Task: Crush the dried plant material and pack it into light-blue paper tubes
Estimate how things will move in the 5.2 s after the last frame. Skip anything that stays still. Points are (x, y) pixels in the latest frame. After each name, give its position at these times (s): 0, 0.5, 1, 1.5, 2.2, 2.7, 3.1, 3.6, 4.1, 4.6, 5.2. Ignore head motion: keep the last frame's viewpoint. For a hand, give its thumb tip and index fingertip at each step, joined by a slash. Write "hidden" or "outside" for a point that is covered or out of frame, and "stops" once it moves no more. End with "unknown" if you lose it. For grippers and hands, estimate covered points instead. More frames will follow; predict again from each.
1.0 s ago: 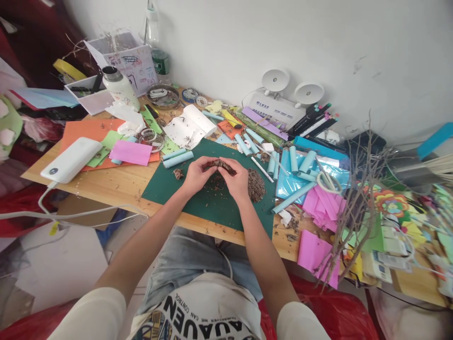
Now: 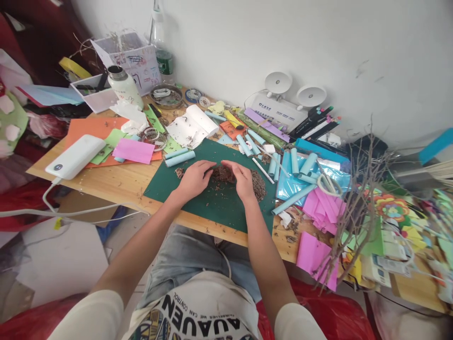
left hand: (212, 170)/(218, 165) (213, 176)/(223, 169) (213, 176)/(218, 176) (220, 173)/(220, 170) (221, 170)/(220, 166) (221, 167)/(222, 156) (222, 168)/(222, 164) (211, 174)/(216, 170) (212, 175)/(217, 163) (212, 173)/(221, 172) (209, 176)/(219, 165)
right hand: (233, 164)/(223, 163) (224, 175)/(219, 171) (225, 178)/(218, 172) (224, 172)/(224, 164) (226, 172)/(223, 166) (227, 172)/(219, 163) (225, 170)/(224, 167) (220, 177)/(219, 160) (219, 175)/(222, 162) (223, 174)/(218, 172) (220, 174)/(215, 167)

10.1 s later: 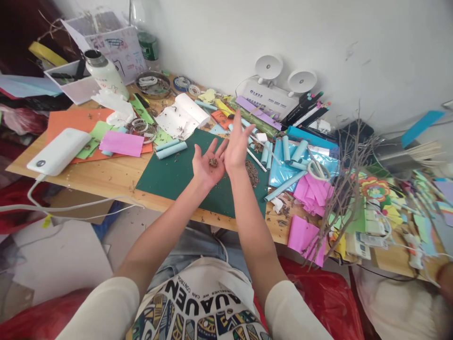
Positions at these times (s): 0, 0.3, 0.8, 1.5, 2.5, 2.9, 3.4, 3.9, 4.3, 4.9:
left hand: (198, 139)/(223, 136) (196, 138)/(219, 134) (223, 151)/(221, 147) (222, 150)/(218, 147) (220, 156)/(217, 154) (219, 157)/(215, 154) (209, 162)/(211, 159) (202, 161)/(207, 160) (208, 165)/(210, 161) (208, 163)/(215, 160)

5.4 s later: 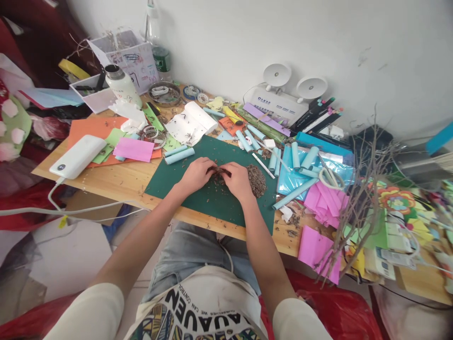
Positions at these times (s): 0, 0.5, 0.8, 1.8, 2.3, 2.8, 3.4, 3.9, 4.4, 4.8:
clump of dried brown plant material: (219, 173) (222, 170) (217, 168) (216, 168) (221, 164) hidden hidden hidden (220, 161) (222, 170)
left hand: (212, 170)/(217, 168) (216, 170)/(221, 167) (210, 166)/(214, 160) (200, 170)/(210, 156) (201, 155)/(207, 155) (214, 149)/(226, 148) (209, 146)/(218, 134) unknown
right hand: (222, 172)/(216, 168) (219, 174)/(217, 160) (225, 169)/(221, 165) (224, 164)/(219, 158) (218, 161)/(216, 161) (209, 152)/(211, 142) (211, 149)/(222, 129) (213, 148)/(219, 129) (224, 152)/(228, 138) (226, 172)/(224, 157)

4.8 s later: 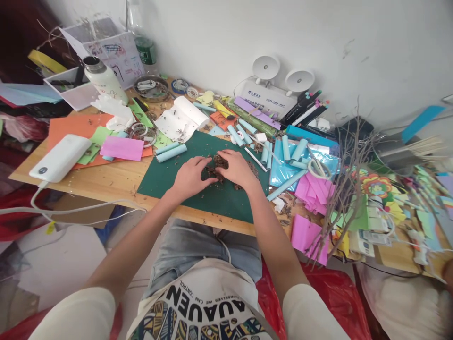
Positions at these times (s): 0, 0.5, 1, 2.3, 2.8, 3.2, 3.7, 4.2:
clump of dried brown plant material: (216, 166) (211, 172) (215, 167) (225, 174) (221, 172) (219, 174) (225, 173) (222, 174)
pile of crushed brown plant flakes: (251, 172) (251, 172) (251, 172) (234, 174) (228, 173) (225, 179) stops
left hand: (215, 178)/(212, 160) (215, 179)/(214, 161) (209, 167)/(214, 164) (229, 187)/(228, 155) (222, 184)/(217, 150) (212, 169)/(213, 167) (219, 165)/(218, 163) (217, 162)/(216, 161)
right hand: (219, 168)/(217, 153) (223, 168)/(212, 162) (224, 166)/(221, 160) (250, 164)/(242, 160) (237, 159)/(231, 154) (222, 163)/(217, 163) (229, 165)/(226, 161) (229, 164)/(225, 162)

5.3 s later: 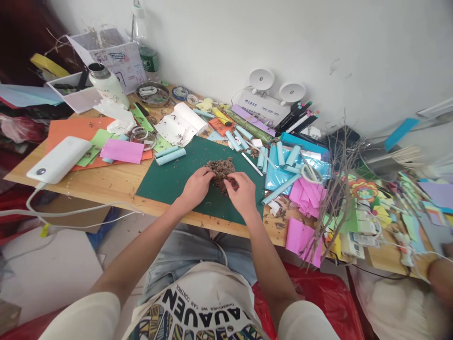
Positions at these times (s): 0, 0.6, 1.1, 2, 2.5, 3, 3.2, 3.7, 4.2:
light-blue paper tube: (261, 158) (261, 158) (261, 158) (274, 158) (201, 166) (203, 167) (207, 166) (200, 166) (201, 165)
left hand: (210, 178)/(215, 177) (208, 182)/(210, 163) (221, 148)/(226, 125) (195, 176)/(200, 170) (198, 170)/(201, 163) (201, 172)/(203, 165) (203, 172)/(206, 164) (200, 171)/(201, 163) (201, 172)/(202, 164)
right hand: (228, 180)/(227, 177) (259, 152)/(251, 157) (239, 157)/(244, 136) (279, 163)/(281, 161) (234, 167)/(235, 157) (235, 167)/(229, 166) (235, 169)/(230, 165) stops

